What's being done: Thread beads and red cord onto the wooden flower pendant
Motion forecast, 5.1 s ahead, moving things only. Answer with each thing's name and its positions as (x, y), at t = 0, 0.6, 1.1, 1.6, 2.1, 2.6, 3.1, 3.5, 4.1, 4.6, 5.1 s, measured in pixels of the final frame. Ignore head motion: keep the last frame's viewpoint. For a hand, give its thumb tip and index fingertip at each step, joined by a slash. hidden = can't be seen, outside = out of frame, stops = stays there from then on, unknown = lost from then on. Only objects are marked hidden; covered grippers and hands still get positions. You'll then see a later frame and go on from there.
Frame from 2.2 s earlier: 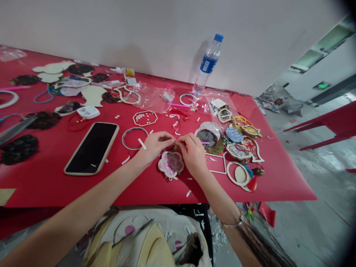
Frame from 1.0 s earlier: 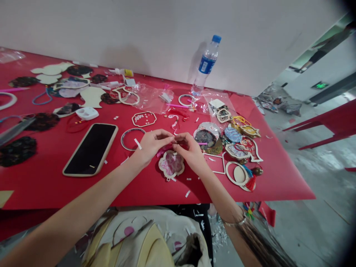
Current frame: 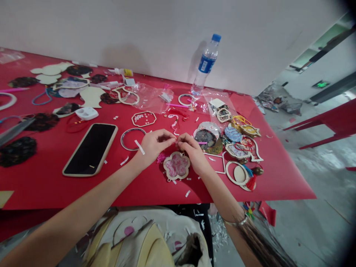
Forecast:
right hand: (179, 144)/(180, 145) (179, 143)/(177, 143) (180, 143)/(179, 145) (178, 145)/(179, 146) (179, 145)/(178, 145) (180, 143)/(178, 146) (180, 143)/(178, 147) (181, 143)/(178, 146) (181, 143)/(178, 147) (178, 145)/(177, 144) (174, 149)/(175, 145)

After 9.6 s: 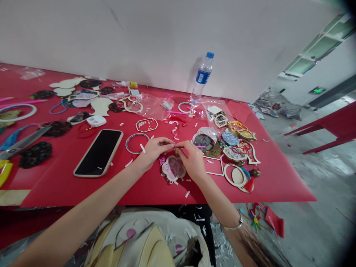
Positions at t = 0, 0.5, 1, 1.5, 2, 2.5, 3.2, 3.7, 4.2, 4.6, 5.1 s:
left hand: (176, 146)/(174, 145) (176, 146)/(174, 145) (177, 145)/(175, 145) (177, 146)/(175, 142) (176, 145)/(173, 139) (176, 144)/(172, 140) (176, 145)/(172, 141) (177, 144)/(172, 140) (175, 142)/(171, 138) (176, 147)/(175, 141) (178, 147)/(173, 144)

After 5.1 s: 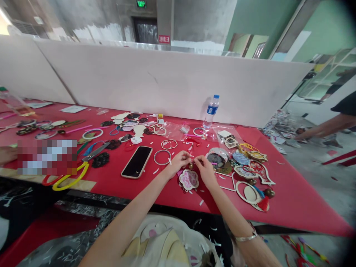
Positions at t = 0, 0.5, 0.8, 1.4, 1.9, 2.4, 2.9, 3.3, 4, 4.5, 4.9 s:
right hand: (195, 159)/(194, 162) (198, 157)/(197, 160) (196, 159)/(195, 156) (195, 160)/(192, 157) (194, 161)/(192, 160) (195, 160)/(195, 161) (194, 160)/(194, 161) (196, 159)/(199, 156) stops

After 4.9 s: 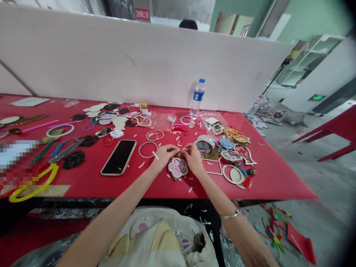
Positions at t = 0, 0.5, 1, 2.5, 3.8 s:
right hand: (183, 151)/(186, 148) (184, 151)/(187, 147) (184, 149)/(187, 146) (182, 148)/(186, 145) (180, 151)/(178, 152)

